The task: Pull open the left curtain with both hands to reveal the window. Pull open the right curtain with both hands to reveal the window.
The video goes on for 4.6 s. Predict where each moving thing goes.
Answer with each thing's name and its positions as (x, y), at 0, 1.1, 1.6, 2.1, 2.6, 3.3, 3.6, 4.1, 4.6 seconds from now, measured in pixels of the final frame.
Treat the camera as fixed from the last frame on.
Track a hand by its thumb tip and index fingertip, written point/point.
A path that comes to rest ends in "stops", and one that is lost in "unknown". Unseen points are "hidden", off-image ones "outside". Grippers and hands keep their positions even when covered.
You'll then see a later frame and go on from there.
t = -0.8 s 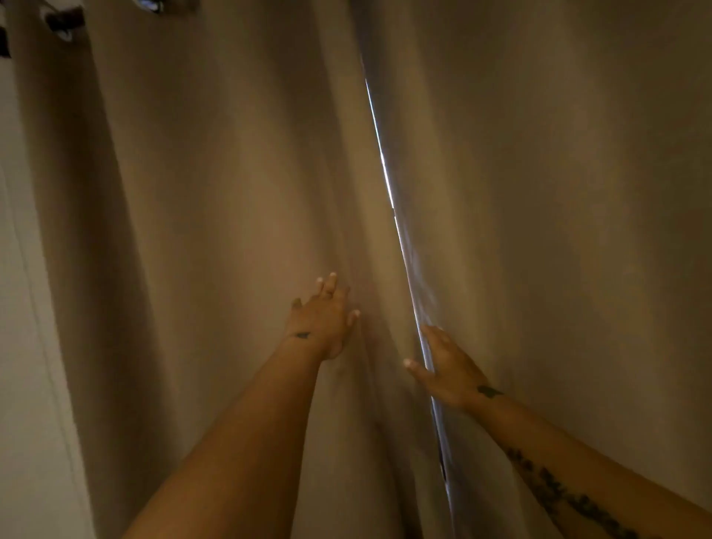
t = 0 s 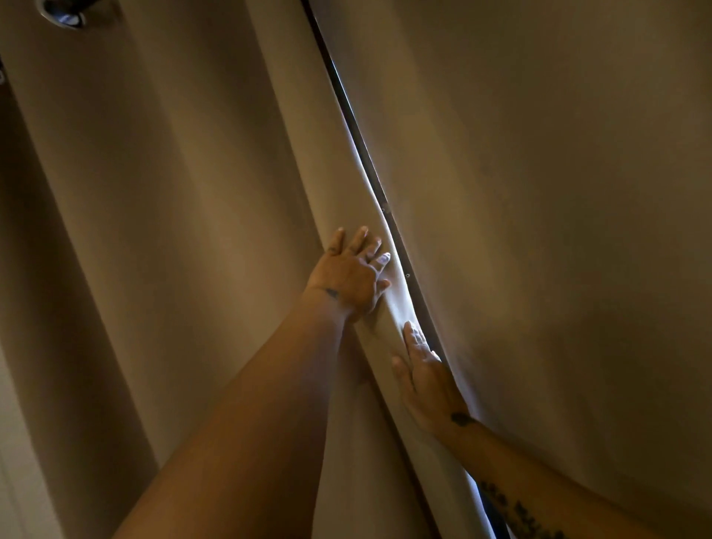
beige curtain panel: (222, 278) (171, 316) (96, 345) (39, 372) (51, 392) (108, 389) (170, 360) hidden hidden
beige curtain panel: (567, 244) (567, 244) (567, 244) (567, 244) (567, 244) (567, 244) (567, 244) (577, 200) (636, 156)
left hand: (389, 274)/(389, 243) (230, 330)/(232, 301) (115, 370)/(122, 339) (47, 397)/(52, 367) (66, 396)/(70, 366) (191, 373)/(188, 348) (277, 357)/(272, 327) (456, 378)/(448, 332) (578, 319)/(522, 294)
right hand: (386, 343)/(403, 320) (240, 391)/(242, 367) (122, 421)/(130, 403) (61, 452)/(61, 434) (80, 454)/(86, 434) (235, 405)/(249, 377) (318, 323)/(322, 291) (411, 254)/(402, 219) (473, 225)/(457, 190)

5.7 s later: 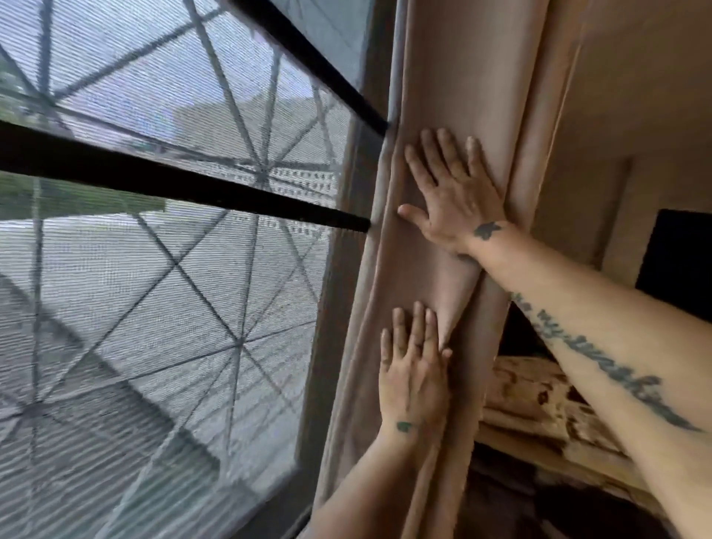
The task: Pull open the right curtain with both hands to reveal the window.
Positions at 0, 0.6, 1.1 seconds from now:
beige curtain panel: (445, 261) (456, 263) (459, 250)
left hand: (435, 334)/(429, 303) (454, 338)/(449, 331) (428, 328)/(427, 332)
right hand: (399, 205)/(412, 147) (424, 226)/(435, 181) (416, 238)/(431, 189)

